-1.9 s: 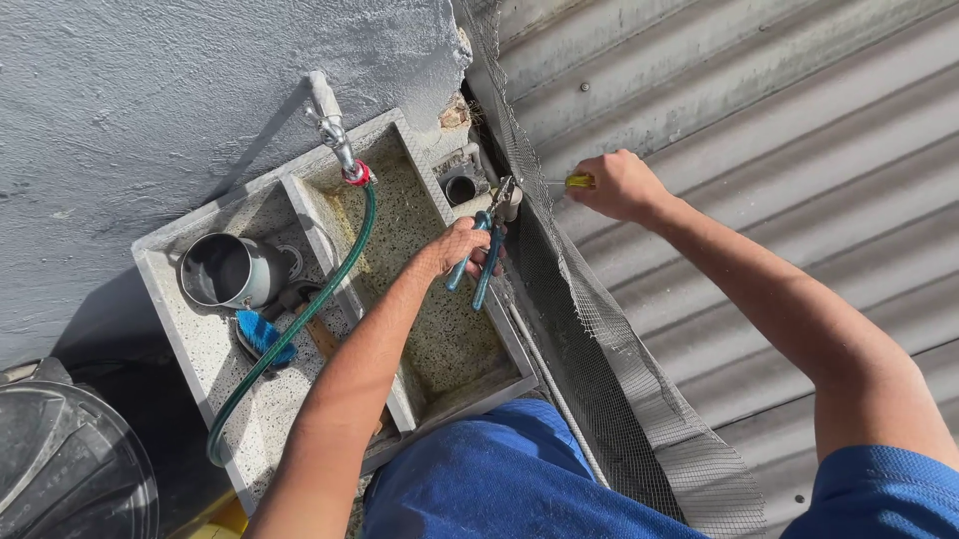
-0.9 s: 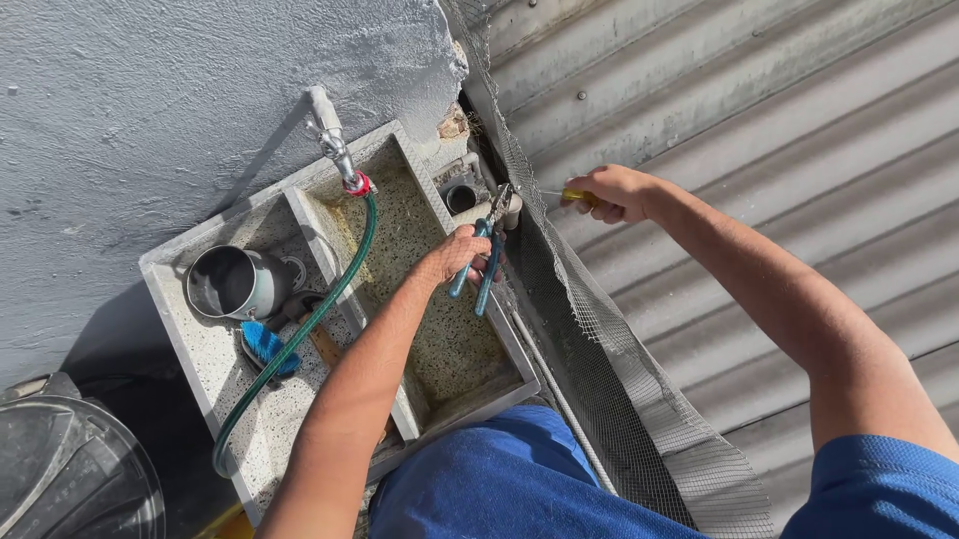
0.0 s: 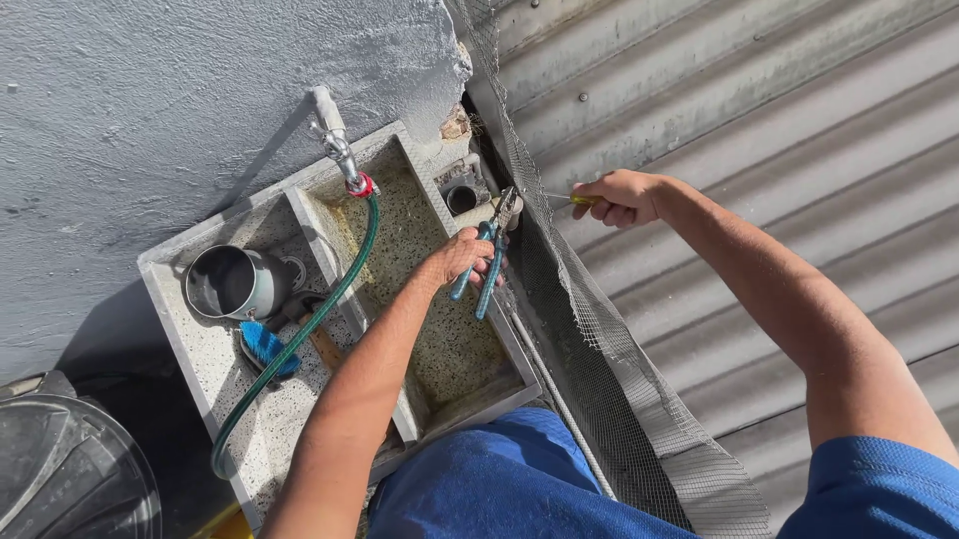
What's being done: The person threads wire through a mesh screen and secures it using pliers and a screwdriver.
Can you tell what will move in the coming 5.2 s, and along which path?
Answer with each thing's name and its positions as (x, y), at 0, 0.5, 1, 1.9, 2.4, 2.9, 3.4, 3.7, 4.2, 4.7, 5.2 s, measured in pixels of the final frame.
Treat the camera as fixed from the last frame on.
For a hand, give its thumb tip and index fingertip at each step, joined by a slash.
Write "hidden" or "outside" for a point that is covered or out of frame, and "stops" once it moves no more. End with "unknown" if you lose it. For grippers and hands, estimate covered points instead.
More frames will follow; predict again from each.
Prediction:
right hand: (576, 189)/(573, 217) (568, 196)/(577, 183) (573, 191)/(574, 217) (569, 197)/(574, 213) (570, 196)/(568, 195) (571, 195)/(571, 187) (566, 197)/(567, 222) (571, 199)/(582, 191) (577, 176)/(571, 189) (574, 188)/(571, 178) (565, 183)/(566, 208)

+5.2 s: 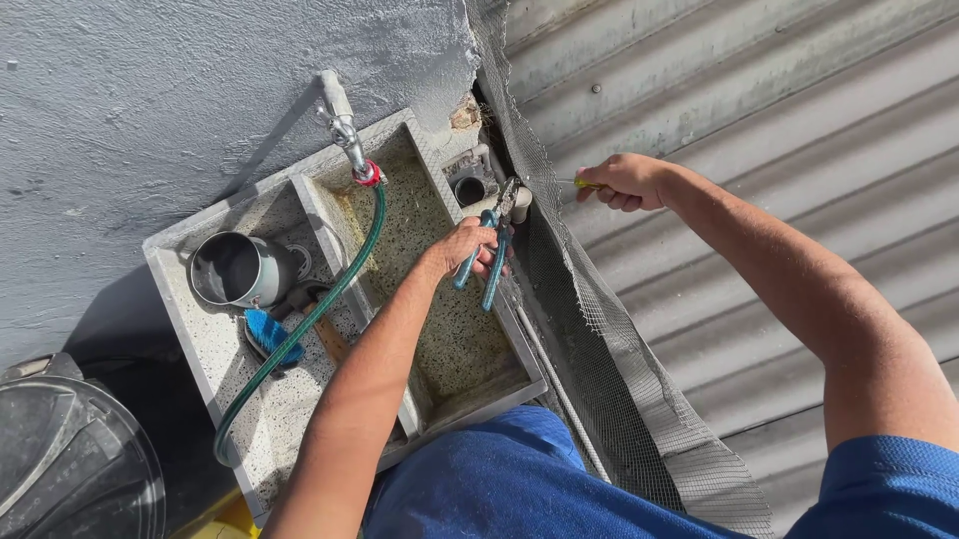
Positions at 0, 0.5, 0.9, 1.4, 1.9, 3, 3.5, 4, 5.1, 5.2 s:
blue-handled pliers: (496, 229) (497, 229) (496, 228) (498, 230) (498, 228) (505, 237) (512, 240) (518, 228) (373, 329) (354, 347)
yellow-handled screwdriver: (581, 183) (583, 173) (581, 181) (588, 188) (582, 175) (581, 186) (588, 186) (613, 186) (587, 186) (579, 186)
gray mesh screen: (604, 307) (609, 306) (610, 304) (616, 305) (614, 301) (619, 304) (631, 304) (660, 297) (637, 257) (628, 254)
screw with small metal bracket: hidden hidden hidden hidden hidden (534, 188) (549, 190) (579, 181) (555, 179) (550, 182)
small white wall plug: hidden hidden hidden hidden hidden hidden hidden (570, 188) (549, 189) (543, 191)
left hand: (499, 244)/(504, 235) (498, 246)/(503, 236) (499, 248)/(504, 238) (500, 248)/(502, 237) (499, 246)/(502, 237) (507, 254)/(511, 243) (508, 265)/(511, 260) (529, 247)/(519, 228) (406, 333)/(371, 305) (389, 350)/(352, 325)
right hand: (578, 172)/(578, 199) (578, 182)/(580, 171) (578, 182)/(596, 184) (578, 173)/(587, 203) (584, 185)/(589, 173) (588, 202)/(580, 187) (606, 199)/(595, 186) (610, 194)/(607, 194) (584, 184)/(588, 196) (578, 185)/(581, 192)

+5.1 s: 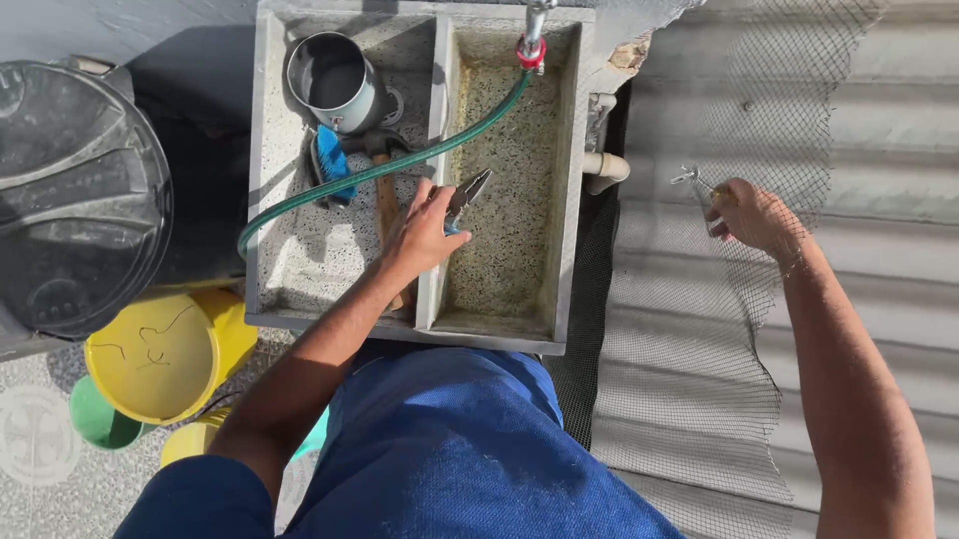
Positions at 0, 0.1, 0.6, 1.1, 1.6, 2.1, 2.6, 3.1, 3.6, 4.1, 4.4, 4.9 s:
blue-handled pliers: (451, 216) (422, 222) (390, 238) (379, 206) stops
gray mesh screen: (719, 292) (712, 284) (705, 289) (691, 325) (681, 313) (672, 299) (656, 320) (658, 313) (665, 313) (670, 316) stops
screw with small metal bracket: (691, 174) (683, 173) (677, 169) (672, 169) (661, 170) (651, 171) (642, 173) (645, 169) (641, 173) hidden hidden hidden
small white wall plug: (677, 180) (670, 179) (664, 173) (658, 173) hidden hidden hidden hidden hidden hidden hidden hidden
left hand: (471, 237)/(453, 192) (444, 243)/(424, 201) (407, 252)/(386, 215) (582, 201)/(585, 196) (648, 178)/(637, 175) (632, 179)/(638, 172) (615, 181)/(622, 175) (625, 172)/(630, 172) (623, 173)/(625, 172) (626, 176)/(627, 175) (621, 171)/(620, 179) (620, 184)/(624, 187)
right hand: (717, 195)/(711, 208) (710, 192)/(706, 201) (702, 191)/(697, 195) (695, 198)/(687, 201) (687, 208)/(689, 193) (704, 217)/(699, 211) (721, 196)/(714, 194) (720, 192)/(709, 189) (720, 194)/(710, 194) (724, 192)/(707, 197) (714, 197)/(701, 199) (724, 185)/(728, 224)

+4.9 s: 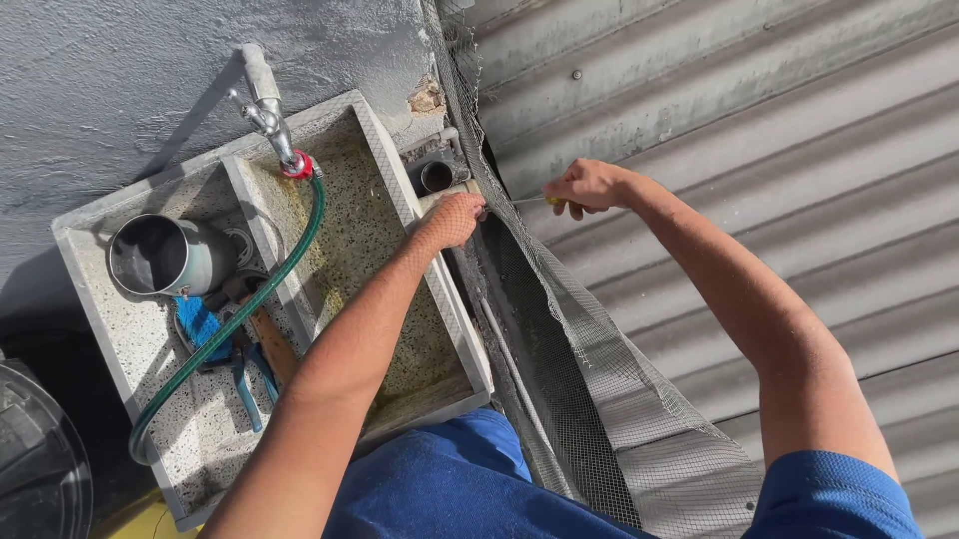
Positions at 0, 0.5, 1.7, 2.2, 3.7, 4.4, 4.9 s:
yellow-handled screwdriver: (551, 199) (548, 201) (551, 197) (552, 198) (539, 194) (559, 167) (565, 181)
gray mesh screen: (578, 314) (574, 316) (570, 308) (565, 308) (569, 301) (566, 298) (562, 287)
right hand: (541, 187)/(567, 214) (544, 207)/(554, 193) (544, 206)/(547, 194) (546, 193)/(557, 200) (531, 201)/(540, 193) (530, 190)/(539, 192) (512, 211)/(509, 207)

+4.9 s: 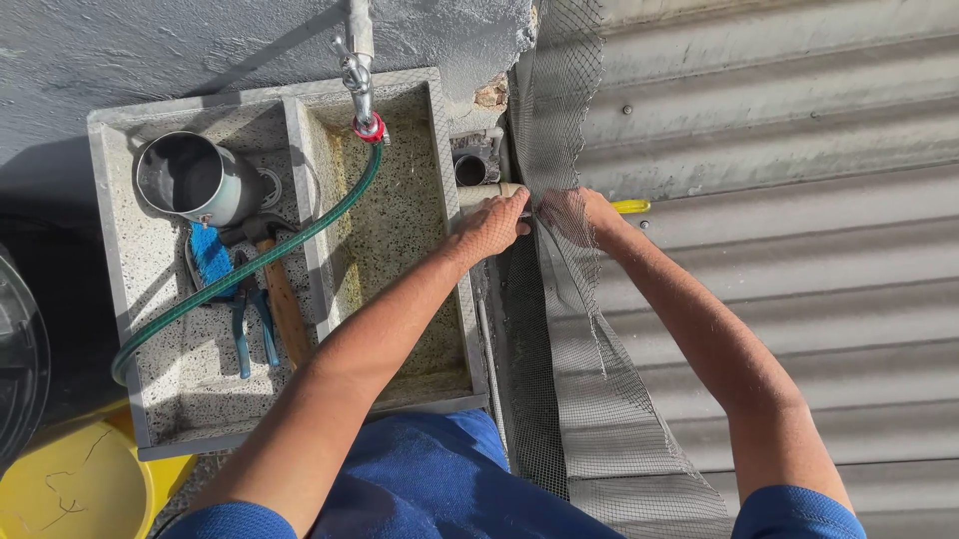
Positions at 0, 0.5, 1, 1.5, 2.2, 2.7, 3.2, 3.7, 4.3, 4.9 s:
yellow-handled screwdriver: (613, 207) (606, 202) (625, 217) hidden hidden hidden (573, 241) (565, 241) (563, 232) (564, 214)
gray mesh screen: (581, 307) (583, 307) (599, 306) (601, 305) (601, 309) (601, 307) (591, 306) (576, 303) (566, 292) (556, 286)
left hand: (531, 223)/(519, 212) (524, 215)/(530, 217) (536, 212)/(530, 211) (540, 212)/(535, 207) (538, 205)/(537, 208) (537, 205)/(538, 199) (534, 209)/(534, 202) (530, 189)/(538, 144) (542, 221)/(552, 222) (530, 198)/(530, 208)
right hand: (553, 221)/(550, 216) (554, 222)/(547, 209) (559, 201)/(553, 203) (558, 198)/(551, 203) (558, 196)/(551, 202) (558, 195)/(552, 199) (541, 202)/(539, 196) (533, 213)/(526, 196) (536, 209)/(521, 197) (532, 188)/(533, 188)

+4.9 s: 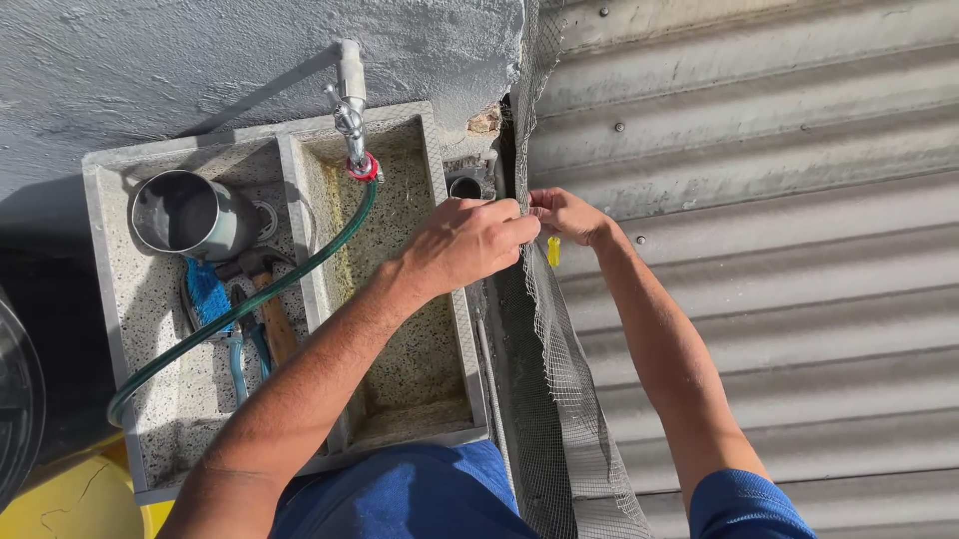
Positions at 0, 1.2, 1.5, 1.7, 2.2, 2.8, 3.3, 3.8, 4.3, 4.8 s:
yellow-handled screwdriver: (553, 240) (582, 298) (627, 356) (660, 353) (494, 403) (211, 519) outside outside outside outside
gray mesh screen: (550, 307) (518, 319) (603, 413) stops
screw with small metal bracket: hidden (536, 263) (512, 288) (496, 306) (452, 353) (142, 494) outside outside outside outside
small white wall plug: hidden hidden hidden hidden (275, 372) (147, 459) outside outside outside outside
left hand: (515, 233)/(514, 243) (436, 229)/(438, 238) (459, 255)/(491, 244) (418, 303)/(444, 290) (278, 375)/(291, 362) (131, 468)/(144, 439) outside outside outside outside
right hand: (521, 214)/(522, 215) (532, 254)/(539, 260) (579, 284)/(579, 293) (607, 276)/(609, 280) (437, 354)/(446, 351) (139, 495)/(146, 489) outside outside outside outside

